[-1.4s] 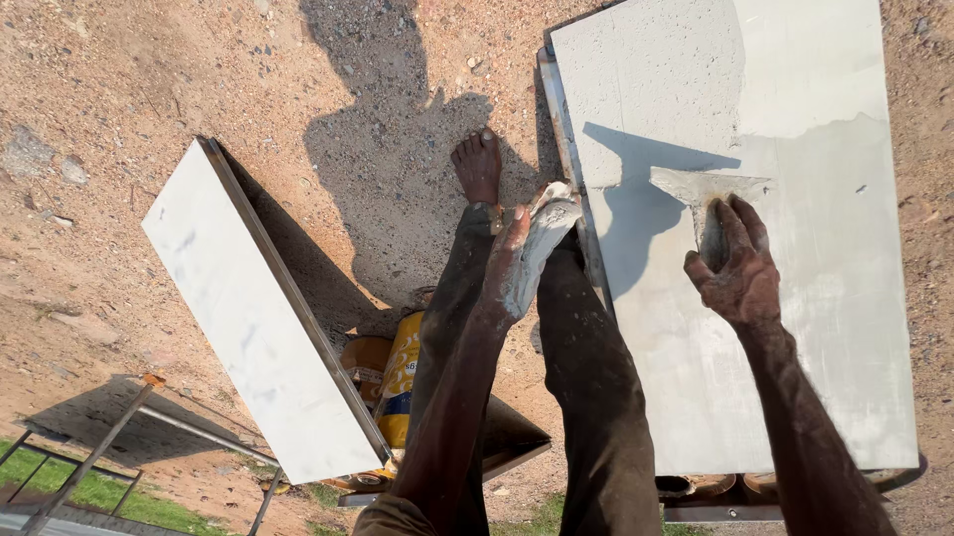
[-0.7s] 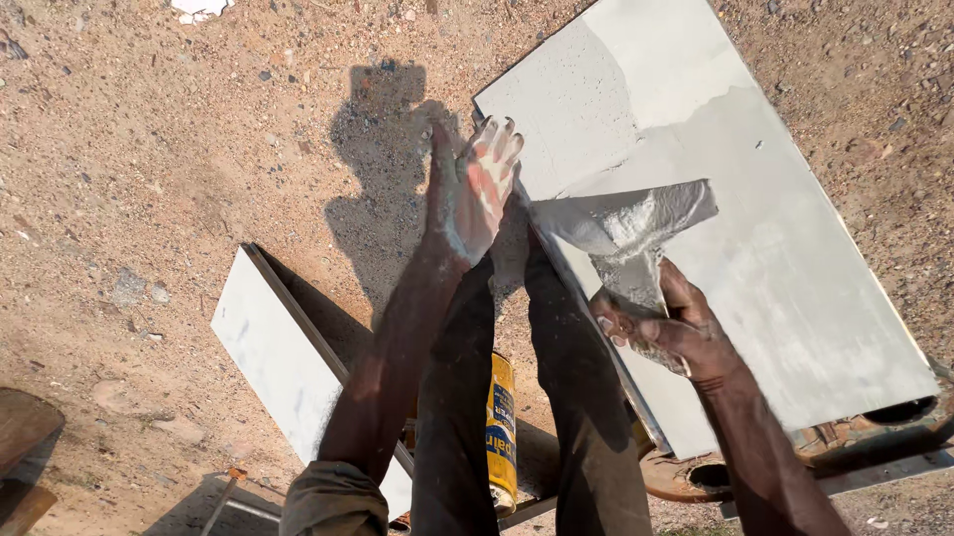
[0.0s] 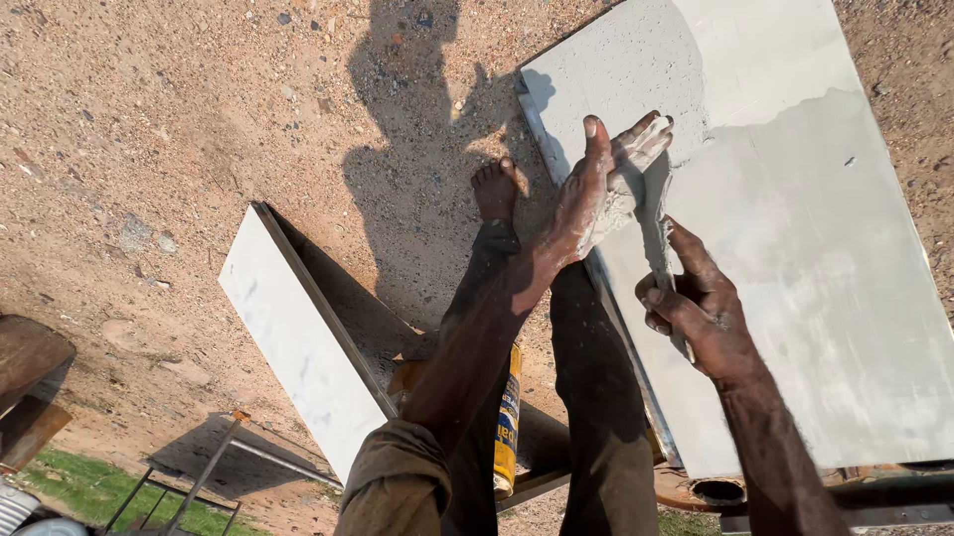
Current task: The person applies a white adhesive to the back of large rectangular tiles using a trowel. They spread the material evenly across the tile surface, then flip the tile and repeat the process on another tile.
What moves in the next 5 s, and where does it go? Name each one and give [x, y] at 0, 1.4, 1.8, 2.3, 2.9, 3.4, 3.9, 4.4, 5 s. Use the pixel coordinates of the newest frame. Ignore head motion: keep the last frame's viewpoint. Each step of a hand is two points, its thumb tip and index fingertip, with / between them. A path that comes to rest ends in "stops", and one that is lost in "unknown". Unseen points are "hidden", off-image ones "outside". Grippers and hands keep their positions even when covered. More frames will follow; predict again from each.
wide T-shaped putty scraper: [657, 223] hidden [726, 156] [650, 260] outside outside outside outside [752, 8]
lump of white adhesive putty: [619, 201] [542, 257] [548, 257] [612, 229] [556, 250] [559, 241] [561, 237] [555, 247] [566, 234]
left hand: [571, 113]/[639, 119] [529, 213]/[563, 206] [535, 213]/[568, 200] [604, 165]/[639, 165] [546, 213]/[577, 207] [551, 208]/[585, 200] [551, 209]/[583, 204] [552, 208]/[587, 197] [557, 205]/[591, 195]

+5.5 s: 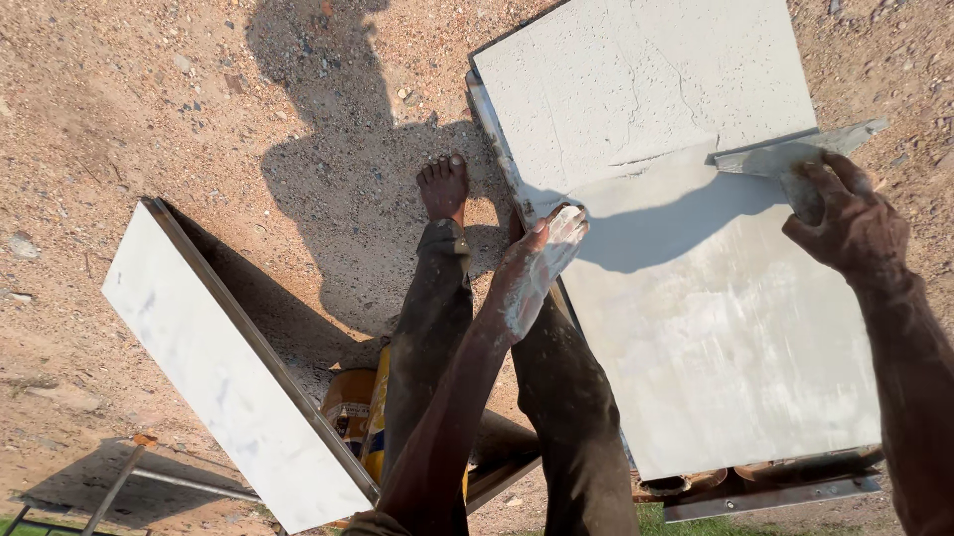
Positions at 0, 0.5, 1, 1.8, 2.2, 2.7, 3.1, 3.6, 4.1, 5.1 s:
wide T-shaped putty scraper: [797, 161] [566, 296] [593, 149] [527, 63] [550, 92] [587, 243] [625, 309] [599, 219] [618, 27] [659, 152]
lump of white adhesive putty: [546, 268] [503, 285] [461, 301] [473, 290] [453, 293] [464, 295] [532, 306] [475, 220] [482, 283] [463, 281]
left hand: [538, 229]/[567, 215] [498, 214]/[575, 186] [407, 257]/[461, 222] [445, 251]/[479, 226] [416, 258]/[458, 232] [441, 258]/[463, 238] [490, 246]/[549, 234] [399, 193]/[475, 155] [439, 246]/[489, 227] [429, 255]/[477, 235]
right hand: [782, 224]/[813, 158] [573, 376]/[582, 311] [594, 206]/[601, 148] [545, 108]/[541, 56] [557, 148]/[559, 104] [599, 297]/[604, 241] [639, 404]/[611, 309] [622, 279]/[611, 215] [629, 74]/[628, 7] [668, 206]/[673, 152]

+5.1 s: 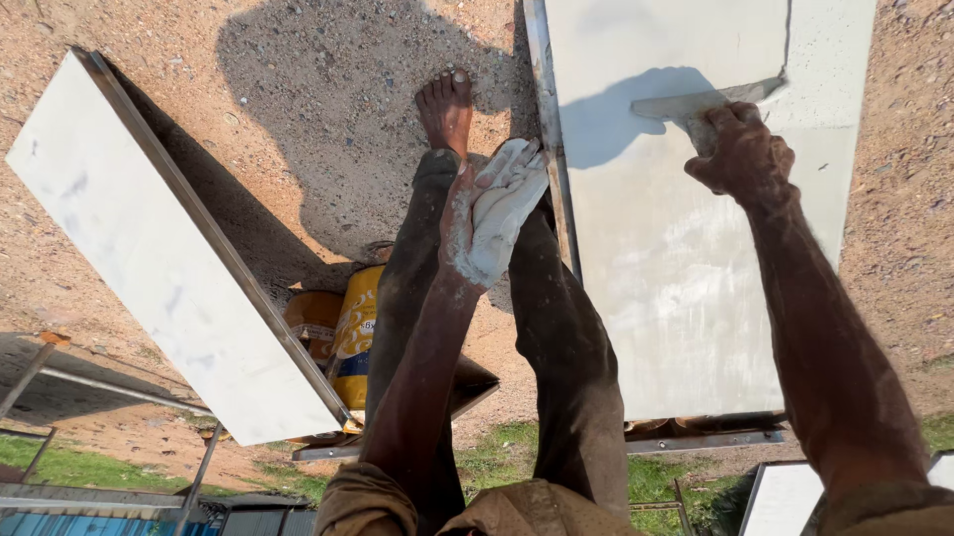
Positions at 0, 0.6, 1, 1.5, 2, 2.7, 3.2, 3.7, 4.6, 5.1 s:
wide T-shaped putty scraper: [704, 112] [843, 276] [604, 220] [736, 155] outside outside [791, 78] [934, 306] [790, 97] outside
lump of white adhesive putty: [502, 211] [596, 226] [599, 86] [572, 176] [530, 209] [520, 200] [523, 205] [594, 245] [517, 220] [517, 209]
left hand: [474, 177]/[523, 165] [605, 128]/[662, 164] [550, 126]/[651, 98] [498, 128]/[589, 90] [475, 150]/[554, 140] [478, 151]/[549, 139] [477, 165]/[539, 153] [565, 185]/[632, 190] [446, 175]/[534, 141] [476, 172]/[536, 154]
right hand: [698, 170]/[716, 115] [875, 371]/[799, 292] [623, 326]/[650, 243] [772, 242]/[722, 188] [805, 50]/outside [786, 3]/outside [795, 140]/[815, 84] [914, 373]/[903, 321] [764, 164]/[801, 94] [799, 2]/outside

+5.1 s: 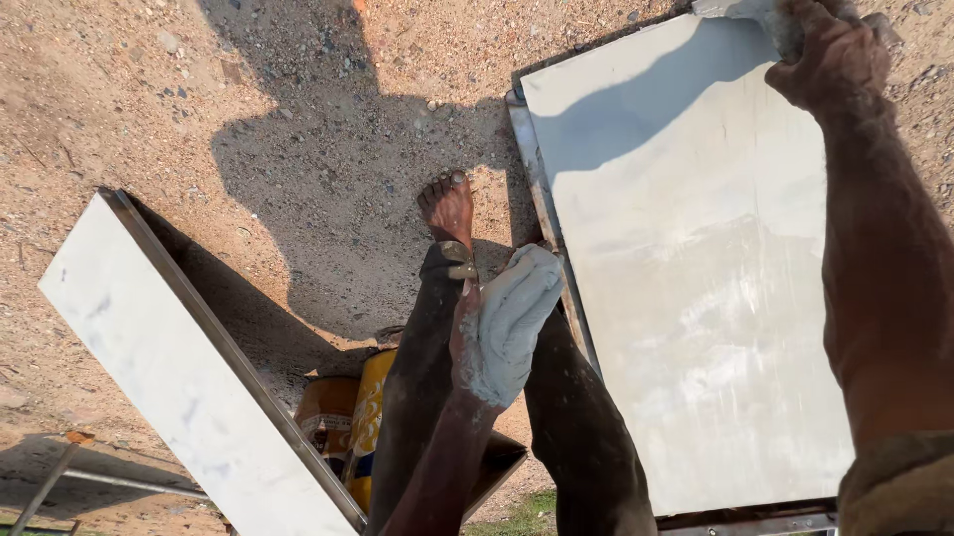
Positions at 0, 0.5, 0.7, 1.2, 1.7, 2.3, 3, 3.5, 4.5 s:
wide T-shaped putty scraper: [768, 15] [781, 72] [814, 9] [876, 25] [801, 32] [552, 94] hidden hidden hidden
lump of white adhesive putty: [514, 320] [513, 320] [515, 318] [514, 316] [510, 312] [492, 316] hidden hidden outside
left hand: [469, 287]/[529, 262] [465, 285]/[530, 257] [463, 277]/[528, 252] [463, 280]/[527, 254] [459, 281]/[523, 253] [437, 282]/[509, 254] unknown
right hand: [778, 76]/[792, 4] [796, 126]/[811, 53] [821, 85]/[846, 23] [911, 17]/outside [815, 41]/[802, 21] [575, 113]/[555, 103] unknown

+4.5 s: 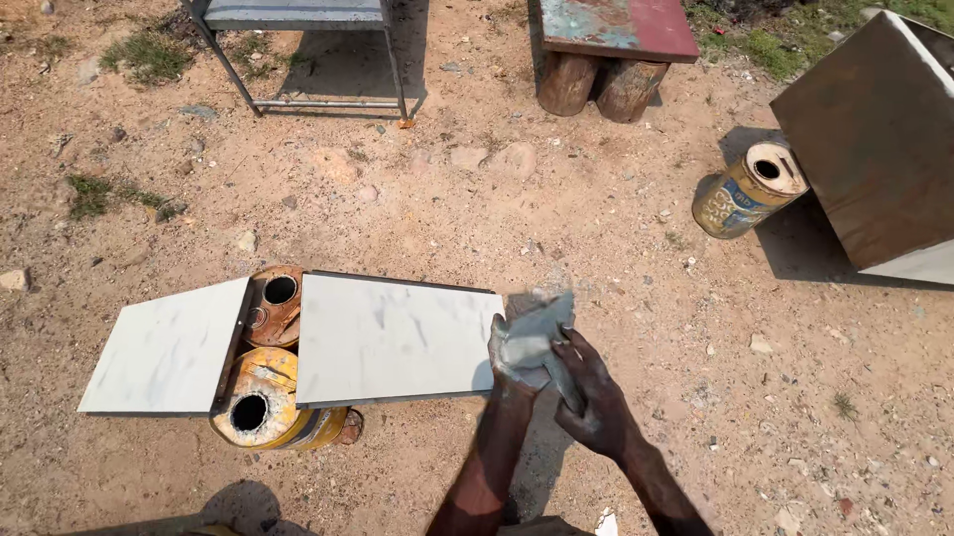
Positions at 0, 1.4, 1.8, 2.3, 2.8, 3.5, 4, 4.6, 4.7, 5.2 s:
wide T-shaped putty scraper: [549, 339] [517, 347] [447, 325] [348, 362] [346, 365] [377, 369] [337, 380] [369, 396] [350, 386] [364, 380]
lump of white adhesive putty: [522, 350] [468, 338] [462, 419] [510, 410] [525, 404] [510, 407] stops
left hand: [502, 315]/[545, 306] [436, 341]/[453, 334] [432, 438]/[441, 411] [491, 425]/[495, 403] [506, 416]/[519, 402] [490, 418]/[502, 406] [490, 419]/[502, 405] [487, 422]/[501, 408] stops
right hand: [567, 410]/[567, 350] [543, 336]/[521, 338] [461, 311]/[456, 328] [357, 362]/[348, 359] [352, 367]/[343, 363] [401, 377]/[377, 366] [348, 384]/[328, 375] [395, 402]/[367, 391] [381, 390]/[355, 381] [392, 387]/[367, 380]

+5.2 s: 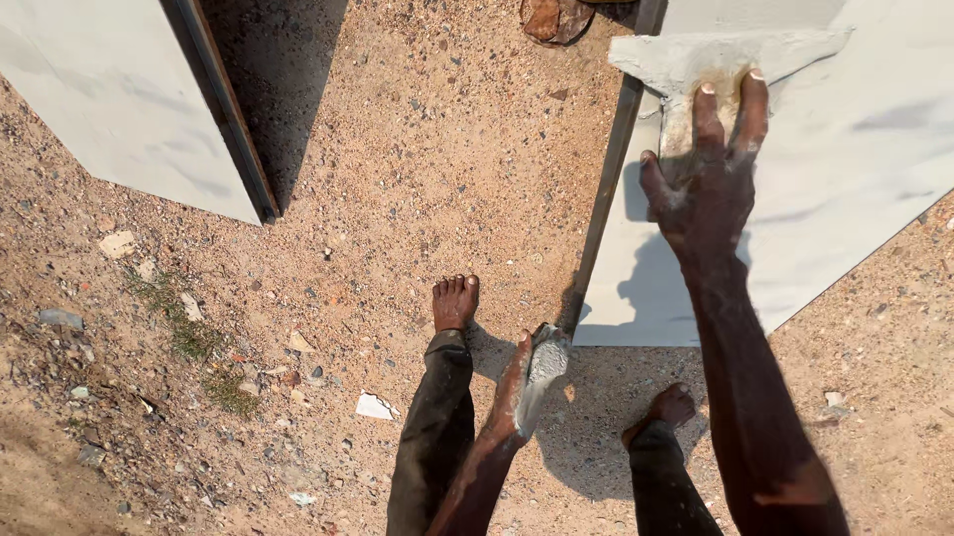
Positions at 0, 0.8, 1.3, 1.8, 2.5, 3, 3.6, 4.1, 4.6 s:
wide T-shaped putty scraper: [708, 77] [667, 406] outside [753, 46] [629, 279] [806, 35] [748, 61] [628, 286] [707, 449]
lump of white adhesive putty: [543, 375] [551, 360] [548, 367] [545, 373] [532, 406] [557, 384] [544, 378] [527, 393] [676, 382]
left hand: [520, 342]/[542, 348] [526, 325]/[562, 319] [531, 331]/[555, 328] [497, 294]/[527, 290] [501, 319]/[526, 312] [542, 345]/[568, 340] [530, 343]/[553, 347] [501, 353]/[534, 345] [620, 355]/[679, 341]
right hand: [653, 158]/[712, 93] [702, 448]/[659, 414] [785, 26]/outside [715, 132]/[790, 47] [595, 307]/[639, 278] [745, 142]/[836, 61] [713, 112]/[768, 52] [598, 322]/[636, 286] [702, 512]/[738, 459]

